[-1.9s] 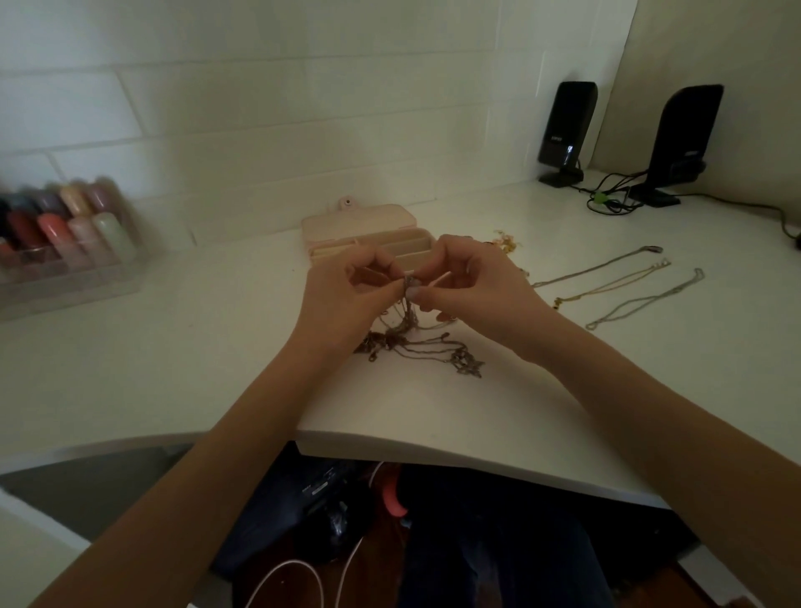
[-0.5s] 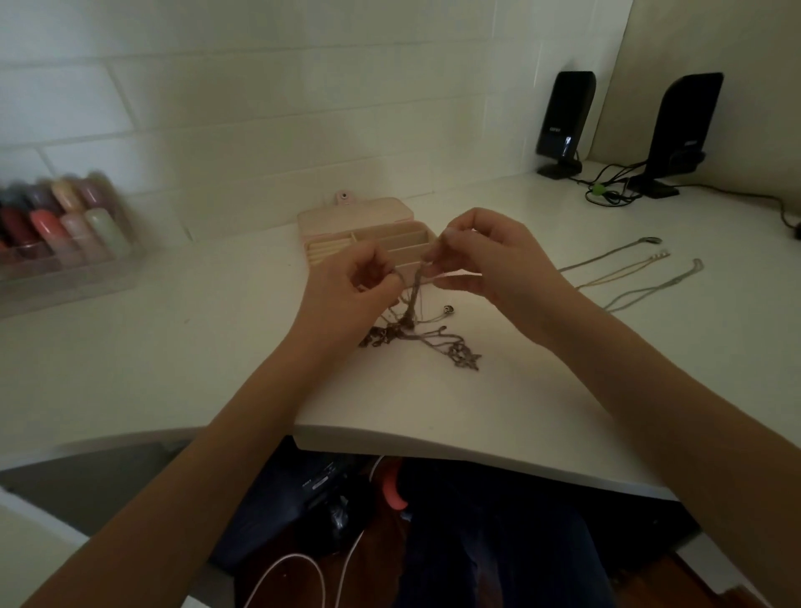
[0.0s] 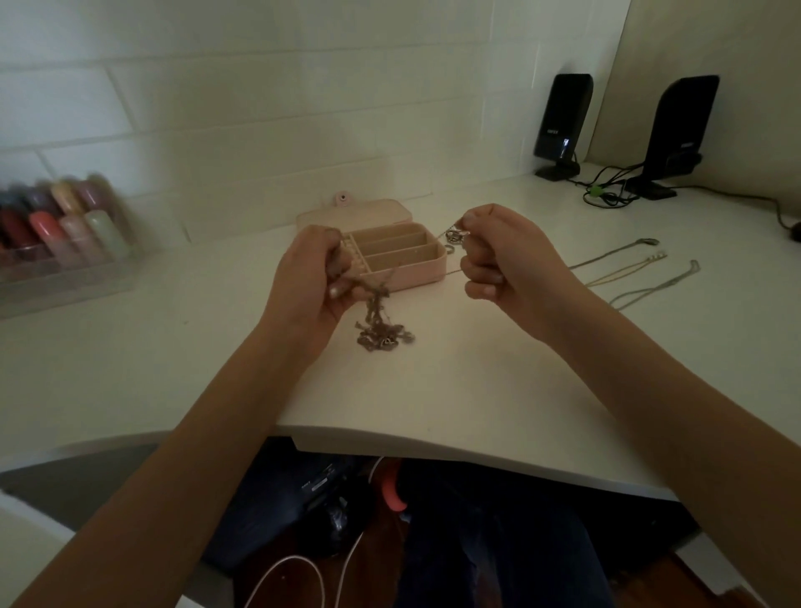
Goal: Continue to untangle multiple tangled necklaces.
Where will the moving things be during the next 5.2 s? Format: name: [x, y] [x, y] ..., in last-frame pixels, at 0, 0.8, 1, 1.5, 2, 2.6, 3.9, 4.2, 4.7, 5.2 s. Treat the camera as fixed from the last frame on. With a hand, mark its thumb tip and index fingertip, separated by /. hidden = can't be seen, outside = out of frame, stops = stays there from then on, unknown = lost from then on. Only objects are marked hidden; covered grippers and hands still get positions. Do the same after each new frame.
silver necklace with star pendant: [398, 295] [473, 275] [472, 278] [454, 275] [478, 264] [460, 262] [430, 291] [433, 291] [430, 302] [425, 297]
left hand: [342, 239]/[333, 250] [237, 216]/[250, 225] [319, 247]/[330, 248] [453, 280]/[460, 282] [433, 254]/[436, 255] [399, 243]/[411, 216] [421, 257]/[411, 249] [417, 265]/[409, 252] [435, 279]/[423, 255] [420, 273]/[418, 264]
right hand: [463, 225]/[464, 231] [526, 205]/[519, 207] [485, 209]/[487, 214] [473, 190]/[467, 197] [537, 175]/[534, 176] [509, 200]/[503, 204] [442, 252]/[433, 229] [457, 233]/[450, 217] [416, 273]/[429, 262] [429, 278]/[424, 270]

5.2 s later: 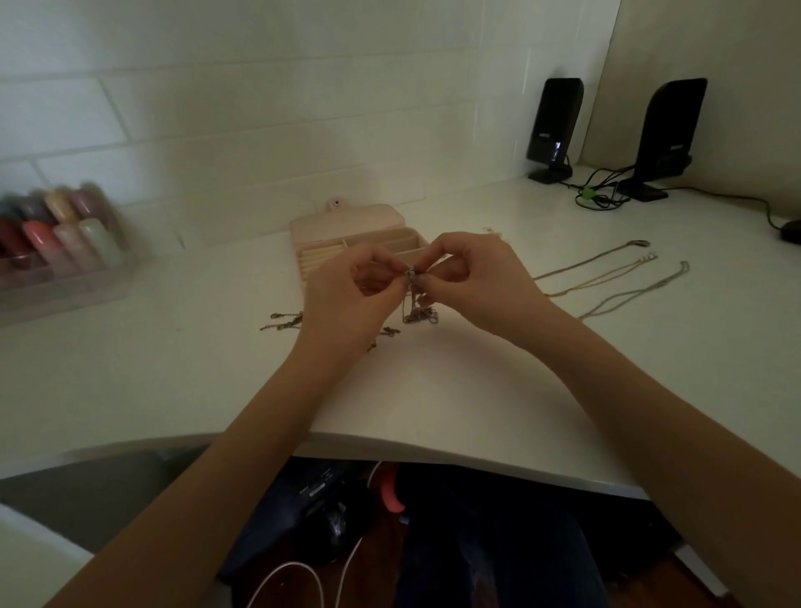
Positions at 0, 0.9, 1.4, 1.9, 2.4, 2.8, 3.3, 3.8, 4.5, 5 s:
silver necklace with star pendant: [416, 301] [410, 297] [415, 307] [414, 308] [410, 306] [408, 307] [429, 295] [465, 278] [513, 226] [523, 224]
left hand: [410, 277]/[408, 268] [392, 261]/[399, 254] [406, 265]/[397, 254] [401, 259]/[391, 251] [389, 258]/[392, 248] [372, 233]/[376, 227] [429, 180]/[405, 161] [485, 236]/[481, 230] [437, 307]/[467, 313] [401, 314]/[391, 292]
right hand: [419, 282]/[414, 274] [404, 270]/[397, 277] [408, 290]/[403, 287] [407, 284]/[410, 290] [411, 270]/[417, 285] [433, 240]/[447, 288] [416, 205]/[400, 210] [479, 98]/[472, 110] [610, 79]/[602, 91] [638, 155]/[623, 161]

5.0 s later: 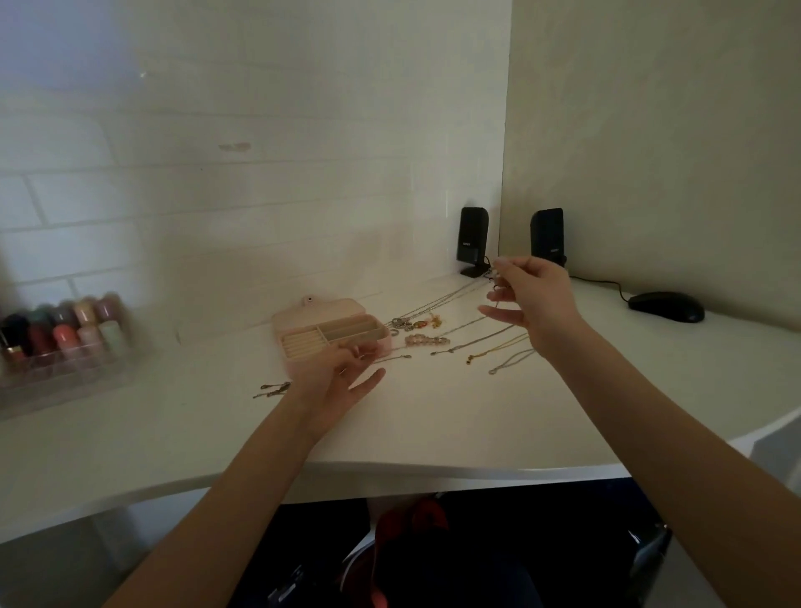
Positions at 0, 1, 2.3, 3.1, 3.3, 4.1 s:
silver necklace with star pendant: [438, 305] [441, 342] [455, 342] [452, 348] [455, 352] [453, 361]
left hand: [365, 371]/[356, 354] [358, 347]/[371, 345] [390, 343]/[388, 333] [372, 335]/[386, 334] [381, 341]/[392, 339] [376, 343]/[390, 345]
right hand: [497, 263]/[491, 265] [522, 324]/[516, 325] [527, 309]/[514, 297] [523, 316]/[509, 315] [532, 319]/[516, 319] [524, 325]/[507, 328]

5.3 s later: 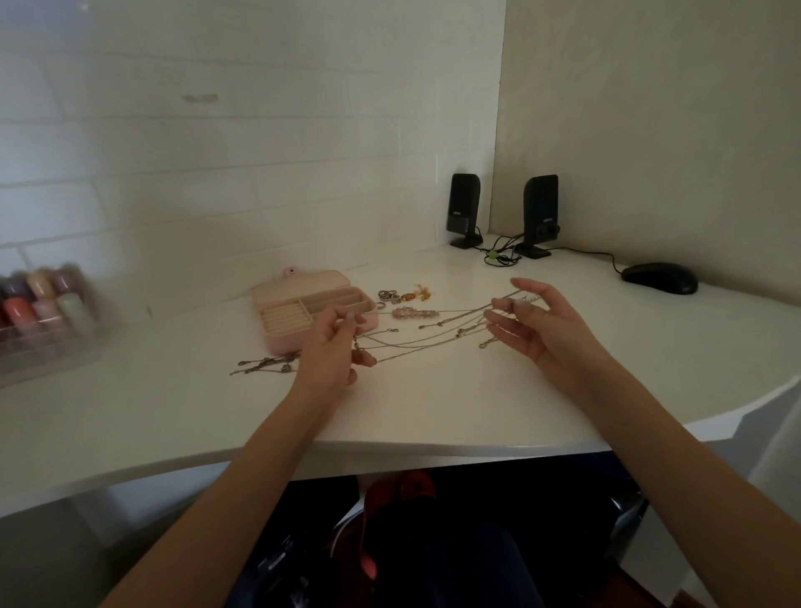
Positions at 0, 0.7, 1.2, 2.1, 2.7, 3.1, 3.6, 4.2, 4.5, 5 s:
silver necklace with star pendant: [432, 336] [425, 339] [430, 344] [410, 373] [413, 368] [429, 344] [461, 295] [475, 328] [447, 321] [424, 313]
left hand: [350, 313]/[361, 319] [332, 314]/[337, 318] [359, 323]/[332, 328] [389, 300]/[388, 276] [403, 280]/[387, 264] [398, 273]/[413, 280] [433, 325]/[448, 336] [459, 365]/[480, 333] [452, 338]/[459, 286] [431, 312]/[419, 268]
right hand: [513, 304]/[505, 285] [501, 315]/[488, 290] [504, 319]/[489, 306] [441, 312]/[429, 315] [404, 277]/[387, 291] [405, 237]/[404, 241] [470, 183]/[471, 189] [485, 257]/[483, 257] [453, 304]/[447, 304] [426, 331]/[429, 336]

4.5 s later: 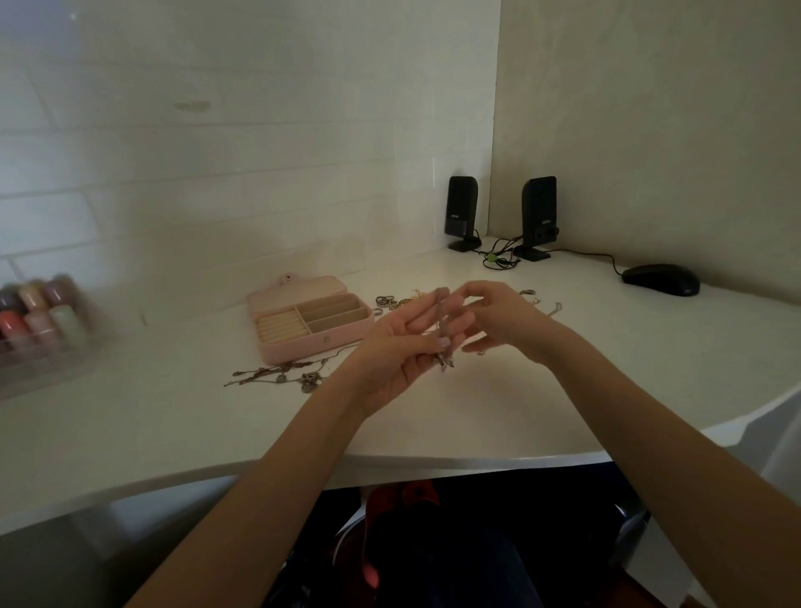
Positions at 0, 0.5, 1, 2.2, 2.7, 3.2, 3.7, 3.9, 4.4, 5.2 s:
silver necklace with star pendant: [444, 328] [421, 321] [428, 312] [458, 366] [465, 361] [465, 361] [489, 318] [489, 318] [507, 332] [554, 329]
left hand: [449, 347]/[455, 293] [428, 320]/[415, 275] [435, 313]/[411, 261] [408, 322]/[406, 343] [465, 319]/[473, 323] [471, 322]/[477, 325] [455, 356]/[464, 358] [430, 350]/[439, 357] [426, 360]/[443, 358] [508, 347]/[515, 350]
right hand: [450, 311]/[444, 311] [422, 340]/[425, 344] [446, 324]/[465, 332] [452, 309]/[455, 336] [472, 298]/[472, 316] [475, 291]/[479, 310] [521, 249]/[513, 269] [547, 255]/[533, 274] [575, 278]/[574, 290] [579, 292]/[596, 298]

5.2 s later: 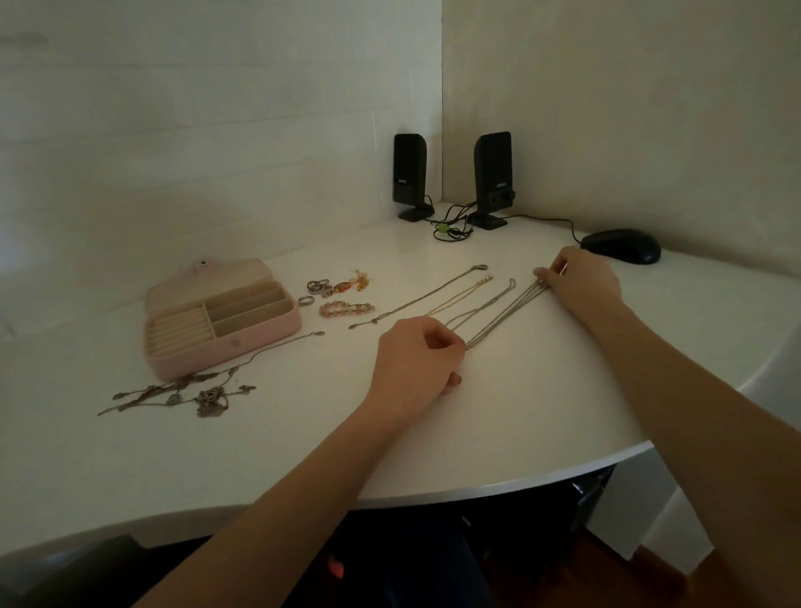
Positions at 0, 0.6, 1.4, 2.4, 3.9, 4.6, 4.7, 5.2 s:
silver necklace with star pendant: [503, 316] [506, 323] [483, 324] stops
tangled bunch of necklaces: [203, 395] [203, 395] [194, 399] [235, 383] [218, 403] [212, 397] stops
thin chain necklace with small pendant: hidden hidden hidden [293, 291] [266, 387] [276, 392] [288, 390] [290, 379]
left hand: [450, 342]/[459, 344] [447, 336]/[450, 323] [206, 394]/[212, 375] [226, 332]/[235, 353] [221, 337]/[248, 332] [241, 352]/[241, 343] [246, 345]/[242, 340] [264, 345]/[249, 337]
right hand: [535, 266]/[552, 272] [540, 250]/[546, 259] [208, 398]/[205, 379] [335, 247]/[339, 239] [230, 359]/[240, 346] [235, 353]/[252, 348] [240, 352]/[254, 348] [252, 339]/[258, 335]

